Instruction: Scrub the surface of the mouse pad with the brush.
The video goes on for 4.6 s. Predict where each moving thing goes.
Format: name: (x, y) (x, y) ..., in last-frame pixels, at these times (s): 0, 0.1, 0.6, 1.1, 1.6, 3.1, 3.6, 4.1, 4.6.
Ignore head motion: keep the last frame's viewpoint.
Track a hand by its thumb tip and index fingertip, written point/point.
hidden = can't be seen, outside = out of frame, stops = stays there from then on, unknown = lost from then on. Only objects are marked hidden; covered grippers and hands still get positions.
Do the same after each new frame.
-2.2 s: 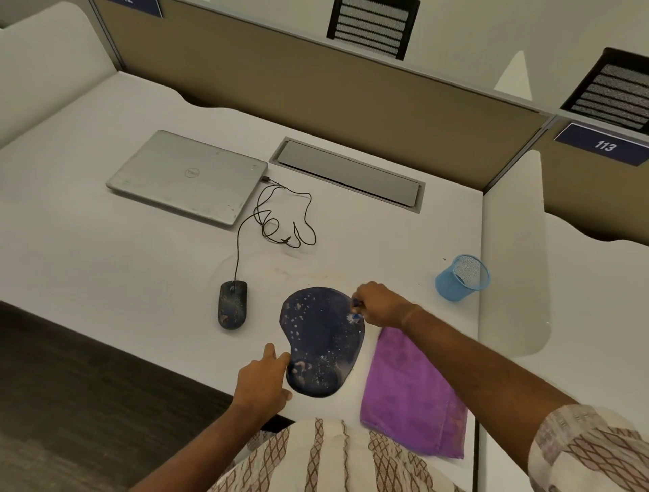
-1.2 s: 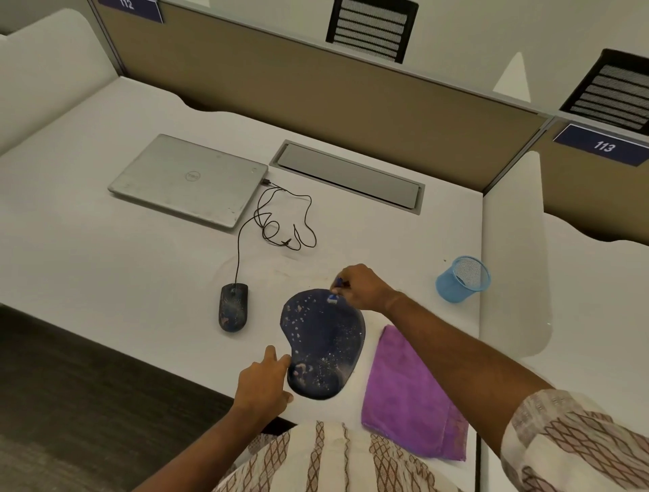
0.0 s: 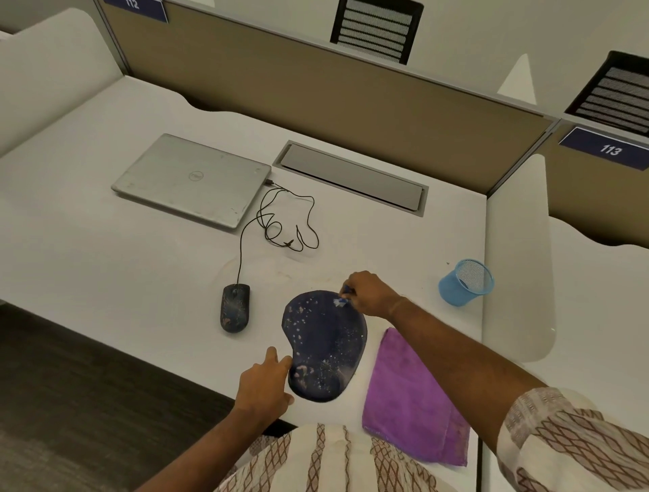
small blue brush: (344, 293) (353, 292) (330, 300) (363, 309) (353, 318) (346, 330) (365, 331) (362, 335) (351, 328)
right hand: (350, 296)/(347, 297) (359, 297)/(355, 296) (332, 304)/(331, 305) (371, 314)/(367, 314) (356, 323)/(355, 325) (344, 335)/(340, 336) (370, 338)/(367, 338) (363, 335)/(363, 338) (350, 334)/(348, 337)

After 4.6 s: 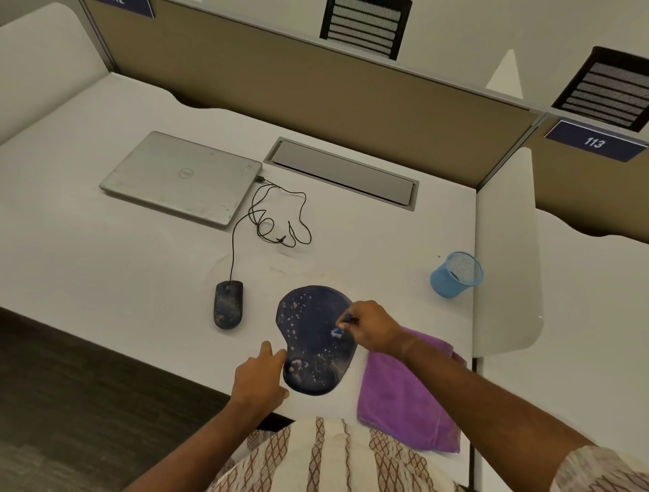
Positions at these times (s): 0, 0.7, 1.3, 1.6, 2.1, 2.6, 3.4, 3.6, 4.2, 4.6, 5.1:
small blue brush: (345, 322) (342, 340) (343, 331) (351, 338) (343, 344) (339, 336) (334, 337) (334, 345) (331, 343) (352, 362) (344, 346)
right hand: (344, 327)/(342, 330) (340, 341)/(337, 343) (341, 336)/(342, 339) (354, 340)/(351, 342) (341, 347)/(339, 352) (336, 341)/(336, 346) (328, 340)/(326, 345) (332, 348)/(330, 351) (328, 347)/(324, 351) (349, 362)/(348, 367) (349, 349)/(342, 353)

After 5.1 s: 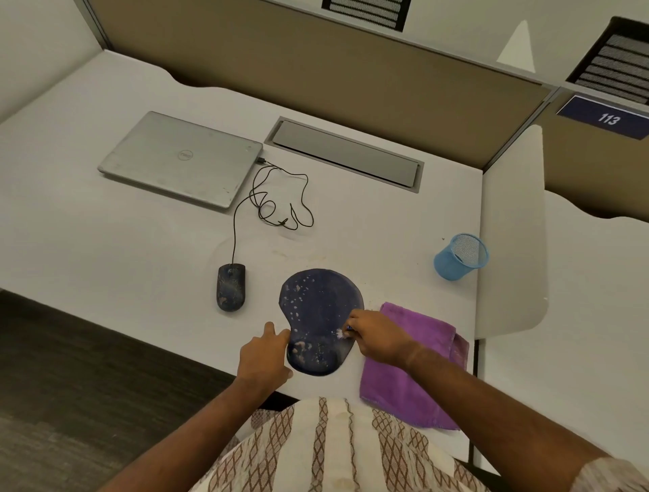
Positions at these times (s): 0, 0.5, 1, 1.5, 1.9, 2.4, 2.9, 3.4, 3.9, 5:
small blue brush: (347, 328) (341, 323) (344, 317) (351, 338) (352, 325) (369, 301) (386, 308) (385, 306) (364, 299) (355, 317)
left hand: (296, 366)/(288, 335) (296, 365)/(288, 335) (296, 366)/(288, 335) (298, 365)/(288, 336) (298, 364)/(290, 330) (300, 367)/(287, 310) (297, 374)/(291, 298) (299, 366)/(290, 300) (309, 361)/(288, 298) (305, 355)/(283, 293)
right hand: (352, 330)/(345, 334) (339, 324)/(336, 328) (344, 316)/(339, 318) (349, 340)/(341, 340) (351, 324)/(344, 325) (372, 292)/(368, 297) (392, 301)/(385, 306) (387, 300)/(384, 305) (359, 295)/(358, 300) (350, 315)/(351, 320)

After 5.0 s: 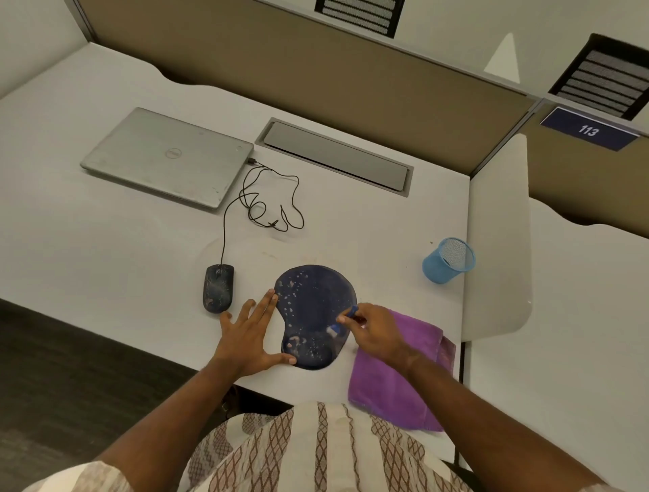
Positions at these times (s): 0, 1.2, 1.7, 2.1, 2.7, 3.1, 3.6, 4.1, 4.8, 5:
small blue brush: (345, 320) (331, 351) (320, 352) (327, 328) (323, 346) (322, 352) (336, 329) (327, 343) (340, 335) (333, 316)
right hand: (340, 317)/(341, 322) (328, 351)/(327, 355) (314, 354)/(313, 359) (323, 327)/(319, 331) (318, 342)/(315, 346) (316, 355)/(312, 356) (331, 328)/(327, 329) (322, 343)/(327, 353) (334, 333)/(341, 343) (329, 313)/(327, 318)

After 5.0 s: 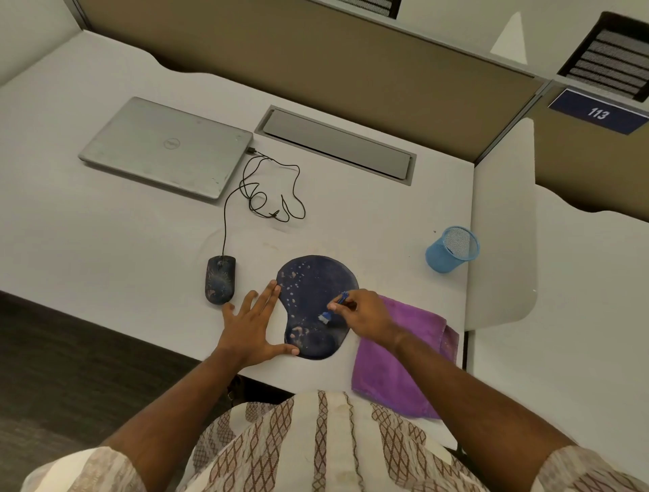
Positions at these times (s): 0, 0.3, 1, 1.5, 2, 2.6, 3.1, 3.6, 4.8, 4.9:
small blue brush: (336, 306) (348, 318) (355, 308) (356, 312) (356, 308) (350, 316) (341, 315) (358, 293) (354, 259) (344, 259)
right hand: (331, 304)/(329, 309) (344, 316)/(354, 324) (352, 304)/(357, 316) (348, 315)/(354, 329) (354, 304)/(358, 316) (347, 318)/(355, 328) (342, 322)/(348, 328) (355, 299)/(359, 300) (351, 263)/(352, 264) (341, 265)/(342, 267)

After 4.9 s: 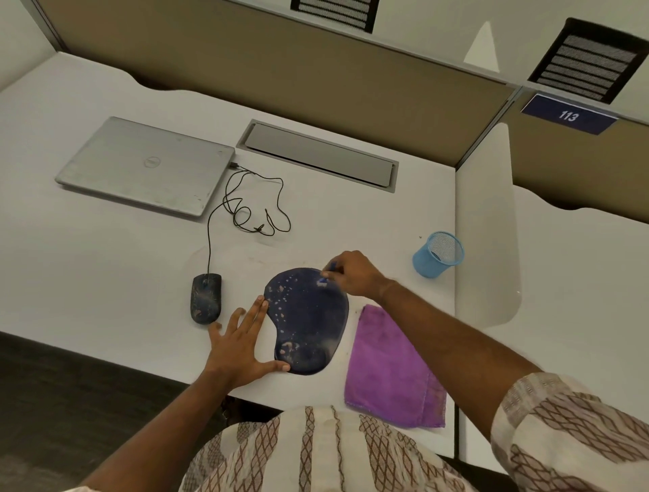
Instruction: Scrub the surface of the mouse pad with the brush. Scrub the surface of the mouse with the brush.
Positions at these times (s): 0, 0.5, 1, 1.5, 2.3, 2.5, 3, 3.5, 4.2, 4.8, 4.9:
small blue brush: (331, 271) (321, 263) (328, 260) (356, 277) (331, 330) (336, 325) (344, 326) (271, 296) (216, 298) (220, 309) (222, 313)
left hand: (289, 363)/(263, 302) (288, 363)/(262, 302) (288, 364)/(262, 303) (287, 364)/(262, 304) (288, 364)/(262, 303) (288, 364)/(262, 303) (286, 360)/(262, 302) (212, 337)/(174, 322) (209, 333)/(178, 309) stops
right hand: (328, 277)/(329, 279) (321, 268)/(322, 268) (331, 264)/(332, 264) (352, 281)/(353, 280) (332, 335)/(333, 341) (334, 331)/(336, 337) (339, 327)/(339, 335) (266, 299)/(265, 300) (212, 303)/(206, 299) (219, 315)/(209, 308) (219, 317)/(209, 310)

